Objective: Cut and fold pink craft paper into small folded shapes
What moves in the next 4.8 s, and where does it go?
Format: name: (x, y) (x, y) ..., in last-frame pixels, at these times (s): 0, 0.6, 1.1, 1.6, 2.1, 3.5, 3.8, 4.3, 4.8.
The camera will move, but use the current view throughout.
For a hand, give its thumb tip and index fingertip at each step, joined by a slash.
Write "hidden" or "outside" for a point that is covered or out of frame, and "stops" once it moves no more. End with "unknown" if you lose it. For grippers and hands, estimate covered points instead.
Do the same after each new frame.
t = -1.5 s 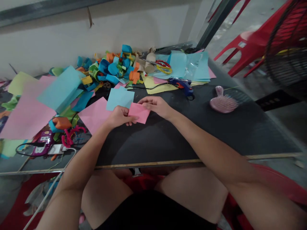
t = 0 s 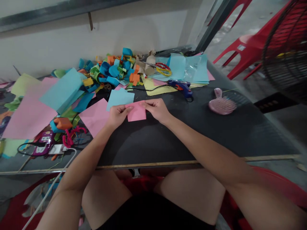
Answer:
pink paper square: (136, 111) (135, 110) (132, 106) (132, 100) (133, 100) (133, 100) (133, 99) (135, 103) (134, 103)
left hand: (133, 106)/(127, 115) (131, 106)/(124, 115) (127, 102)/(120, 113) (129, 102)/(128, 110) (130, 103)/(129, 111) (130, 103)/(130, 110) (130, 102)/(130, 110) (132, 106)/(132, 111) (132, 106)/(131, 111)
right hand: (139, 104)/(138, 108) (137, 106)/(147, 114) (135, 112)/(136, 115) (137, 108)/(138, 116) (140, 110)/(144, 119) (141, 110)/(142, 117) (141, 110)/(142, 117) (138, 106)/(140, 114) (139, 103)/(141, 114)

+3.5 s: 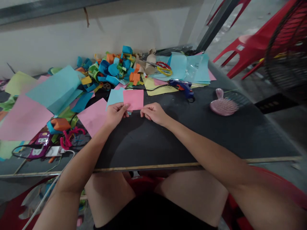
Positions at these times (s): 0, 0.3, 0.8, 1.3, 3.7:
pink paper square: (133, 100) (133, 99) (136, 103) (135, 103) (136, 110)
beige tissue roll: (151, 63) (151, 63) (151, 63) (151, 63) (148, 70)
left hand: (131, 103)/(131, 111) (131, 103)/(130, 110) (132, 106)/(132, 111) (133, 106)/(132, 111) (132, 107)/(123, 95)
right hand: (142, 110)/(143, 118) (142, 110)/(143, 118) (139, 106)/(141, 115) (140, 104)/(141, 115) (151, 60)/(140, 63)

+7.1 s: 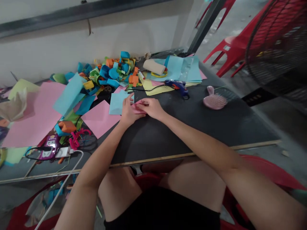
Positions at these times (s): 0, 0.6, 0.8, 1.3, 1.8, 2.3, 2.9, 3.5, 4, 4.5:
pink paper square: (138, 109) (136, 99) (134, 100) (139, 105) (137, 103) (138, 103) (135, 100) (138, 104) (140, 106) (142, 106)
left hand: (146, 115)/(135, 95) (134, 101)/(133, 104) (135, 105)/(134, 107) (140, 110)/(138, 115) (138, 108)/(136, 109) (138, 108)/(135, 103) (136, 107)/(132, 98) (131, 103)/(127, 93) (138, 110)/(140, 109) (139, 111)/(141, 110)
right hand: (135, 105)/(137, 107) (139, 102)/(139, 107) (139, 105)/(140, 109) (140, 108)/(143, 116) (139, 108)/(144, 114) (139, 110)/(142, 115) (150, 99)/(147, 96) (145, 106)/(141, 107) (144, 107)/(142, 107) (148, 106)/(149, 108)

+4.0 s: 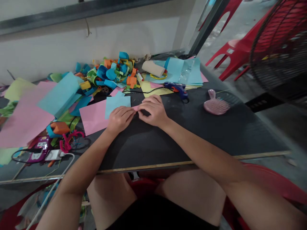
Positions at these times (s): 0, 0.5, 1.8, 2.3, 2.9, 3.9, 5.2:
left hand: (134, 113)/(135, 112) (134, 114)/(137, 113) (128, 104)/(127, 102) (128, 107)/(130, 101) (130, 109)/(131, 110) (126, 107)/(121, 95) (133, 111)/(135, 110)
right hand: (140, 110)/(137, 110) (145, 109)/(145, 111) (138, 106)/(138, 109) (140, 104)/(140, 105) (141, 105)/(135, 107) (147, 97)/(145, 100) (138, 109)/(136, 109)

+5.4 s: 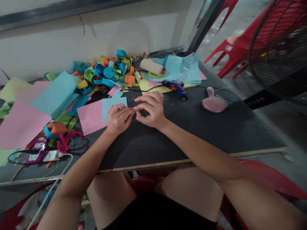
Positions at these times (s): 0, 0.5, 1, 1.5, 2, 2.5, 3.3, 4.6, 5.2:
pink paper square: (136, 109) (137, 110) (130, 105) (137, 109) (135, 105) (135, 112) (129, 109) (125, 105) (135, 103)
left hand: (132, 113)/(135, 111) (133, 111)/(135, 112) (123, 103)/(122, 104) (138, 119)/(136, 103) (134, 115)/(127, 98) (123, 110)/(128, 102) (118, 102)/(117, 104) (113, 98)/(113, 101) (122, 104)/(120, 98)
right hand: (137, 110)/(136, 111) (140, 108)/(142, 111) (142, 103)/(140, 102) (136, 108)/(140, 111) (139, 104)/(146, 109) (138, 116)/(141, 115) (139, 103)/(143, 106) (136, 108)/(142, 107) (142, 99)/(143, 99)

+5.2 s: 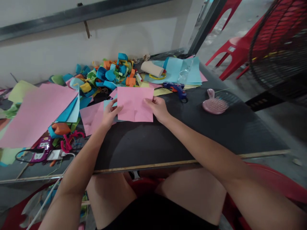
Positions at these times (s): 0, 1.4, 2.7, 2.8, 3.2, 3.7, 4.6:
pink paper square: (135, 104) (128, 111) (120, 109) (121, 110) (126, 103) (128, 104) (131, 103)
left hand: (123, 105)/(121, 99) (116, 103)/(111, 98) (116, 102)/(112, 103) (116, 104)/(113, 104) (116, 100)/(115, 102) (116, 100)/(116, 103) (117, 100)/(115, 110)
right hand: (143, 100)/(143, 101) (145, 105)/(143, 108) (140, 118)/(136, 102) (140, 117)/(135, 102) (145, 101)/(143, 103) (140, 107)/(143, 101) (147, 99)/(145, 103)

